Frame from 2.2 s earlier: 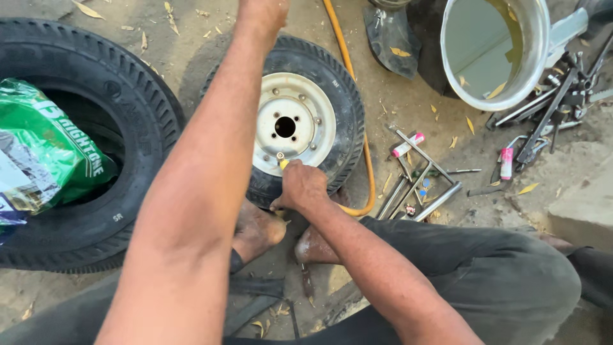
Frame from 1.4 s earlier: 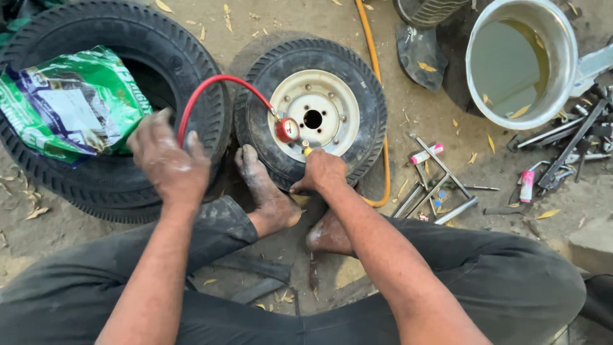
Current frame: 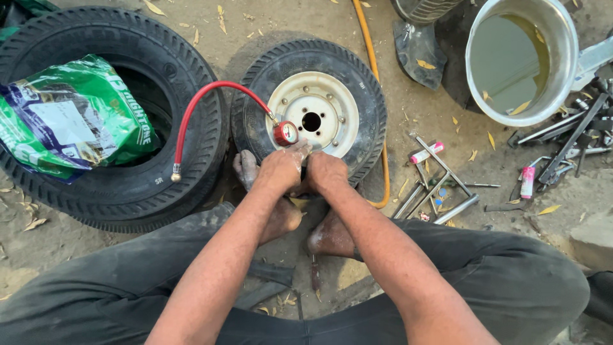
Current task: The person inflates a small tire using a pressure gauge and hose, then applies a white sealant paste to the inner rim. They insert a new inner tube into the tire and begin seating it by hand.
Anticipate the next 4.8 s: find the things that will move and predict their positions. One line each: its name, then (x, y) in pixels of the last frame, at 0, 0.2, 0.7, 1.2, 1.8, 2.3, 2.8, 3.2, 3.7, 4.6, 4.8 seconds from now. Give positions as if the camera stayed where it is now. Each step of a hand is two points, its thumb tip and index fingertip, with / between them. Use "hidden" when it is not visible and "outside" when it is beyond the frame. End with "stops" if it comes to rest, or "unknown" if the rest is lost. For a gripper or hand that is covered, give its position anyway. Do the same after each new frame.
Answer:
left hand: (295, 170)/(310, 146) (291, 174)/(308, 146) (288, 173)/(307, 143) (286, 170)/(305, 141) (289, 159)/(307, 136) (290, 155)/(309, 132) (294, 148)/(309, 130) (293, 149)/(310, 127) (295, 145)/(312, 125) (293, 140)/(309, 122) (292, 139)/(307, 122)
right hand: (297, 194)/(317, 168) (295, 195)/(317, 168) (291, 194)/(315, 170) (289, 192)/(313, 168) (292, 186)/(314, 163) (292, 183)/(316, 160) (295, 179)/(318, 157) (295, 179)/(319, 157) (296, 179)/(320, 156) (293, 174)/(317, 152) (293, 172)/(316, 149)

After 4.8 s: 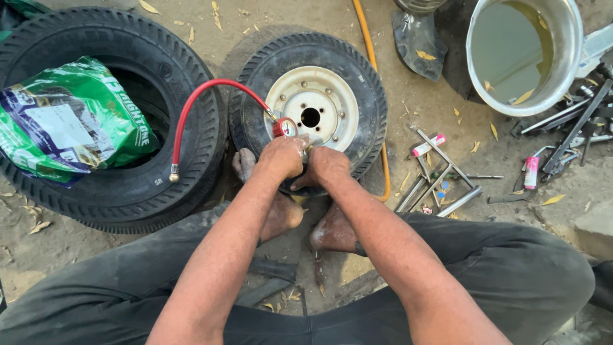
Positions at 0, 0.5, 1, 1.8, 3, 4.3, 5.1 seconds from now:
red pressure gauge with red hose: (284, 128) (243, 83) (283, 134) (278, 165) (241, 122) (110, 88) (117, 84)
orange air hose with yellow nozzle: (385, 142) (384, 142) (387, 131) (387, 131) (387, 131) (381, 129) (380, 124)
left hand: (293, 158)/(307, 139) (288, 112)/(292, 98) (267, 125)/(265, 120) (293, 185)/(290, 188) (244, 147)/(234, 142) (132, 122)/(124, 117) (138, 119)/(127, 112)
right hand: (295, 191)/(318, 166) (294, 186)/(315, 162) (295, 193)/(320, 174) (353, 134)/(349, 133) (310, 149)/(310, 161) (271, 129)/(294, 135) (274, 127)/(294, 133)

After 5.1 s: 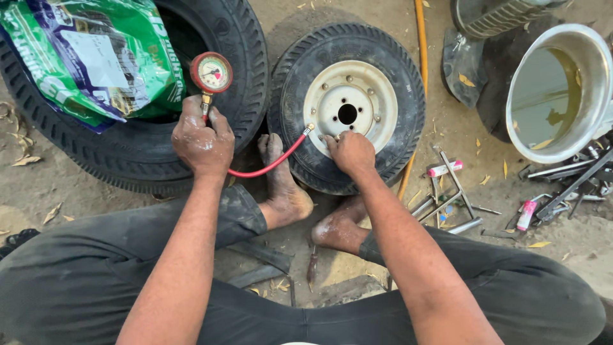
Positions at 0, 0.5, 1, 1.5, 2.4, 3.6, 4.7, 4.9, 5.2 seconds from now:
orange air hose with yellow nozzle: (416, 153) (415, 151) (417, 151) (416, 152) (418, 155) (429, 108) (429, 118) stops

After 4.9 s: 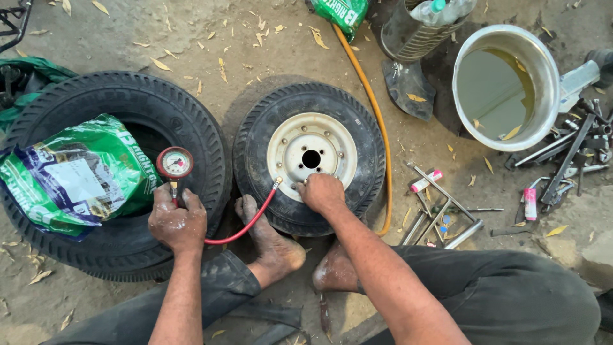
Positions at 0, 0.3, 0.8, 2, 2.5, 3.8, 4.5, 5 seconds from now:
red pressure gauge with red hose: (174, 163) (174, 163) (176, 166) (280, 198) (280, 198) (157, 178) stops
left hand: (187, 191)/(174, 186) (187, 192)/(173, 187) (187, 189)/(180, 192) (298, 225)/(292, 228) (289, 223)/(284, 224) (165, 211)/(160, 212) (169, 206)/(159, 208) (167, 205)/(158, 207)
right hand: (296, 187)/(312, 189) (294, 187)/(312, 189) (300, 185)/(311, 200) (300, 186)/(313, 188) (301, 186)/(308, 189) (404, 199)/(406, 193) (364, 154)/(361, 146) (299, 190)/(304, 185)

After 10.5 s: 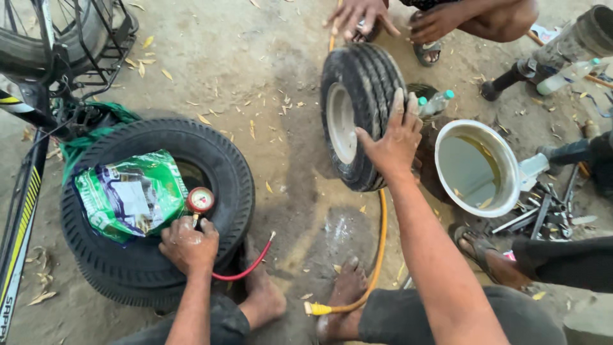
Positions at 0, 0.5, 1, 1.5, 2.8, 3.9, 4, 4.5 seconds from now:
red pressure gauge with red hose: (200, 200) (199, 204) (204, 203) (207, 202) (550, 223) hidden hidden hidden
orange air hose with yellow nozzle: (384, 211) (384, 211) (408, 210) (501, 219) (413, 147) (413, 147) (413, 147) hidden
small tire with white rim: (362, 117) (344, 111) (344, 111) (344, 111) (344, 111) hidden hidden hidden
green plastic bag: (130, 195) (130, 195) (130, 195) (130, 195) (130, 195) (14, 200) outside hidden
left hand: (205, 223)/(195, 226) (204, 223)/(193, 229) (203, 225)/(195, 225) (208, 220)/(201, 223) (227, 198)/(216, 181) outside/(16, 225) outside (223, 220)/(201, 225)
right hand: (355, 124)/(403, 84) (344, 270)/(341, 253) (464, 254)/(467, 250) outside (575, 245)/(573, 240) (458, 240)/(458, 231) (443, 250)/(443, 238) (429, 252)/(432, 240)

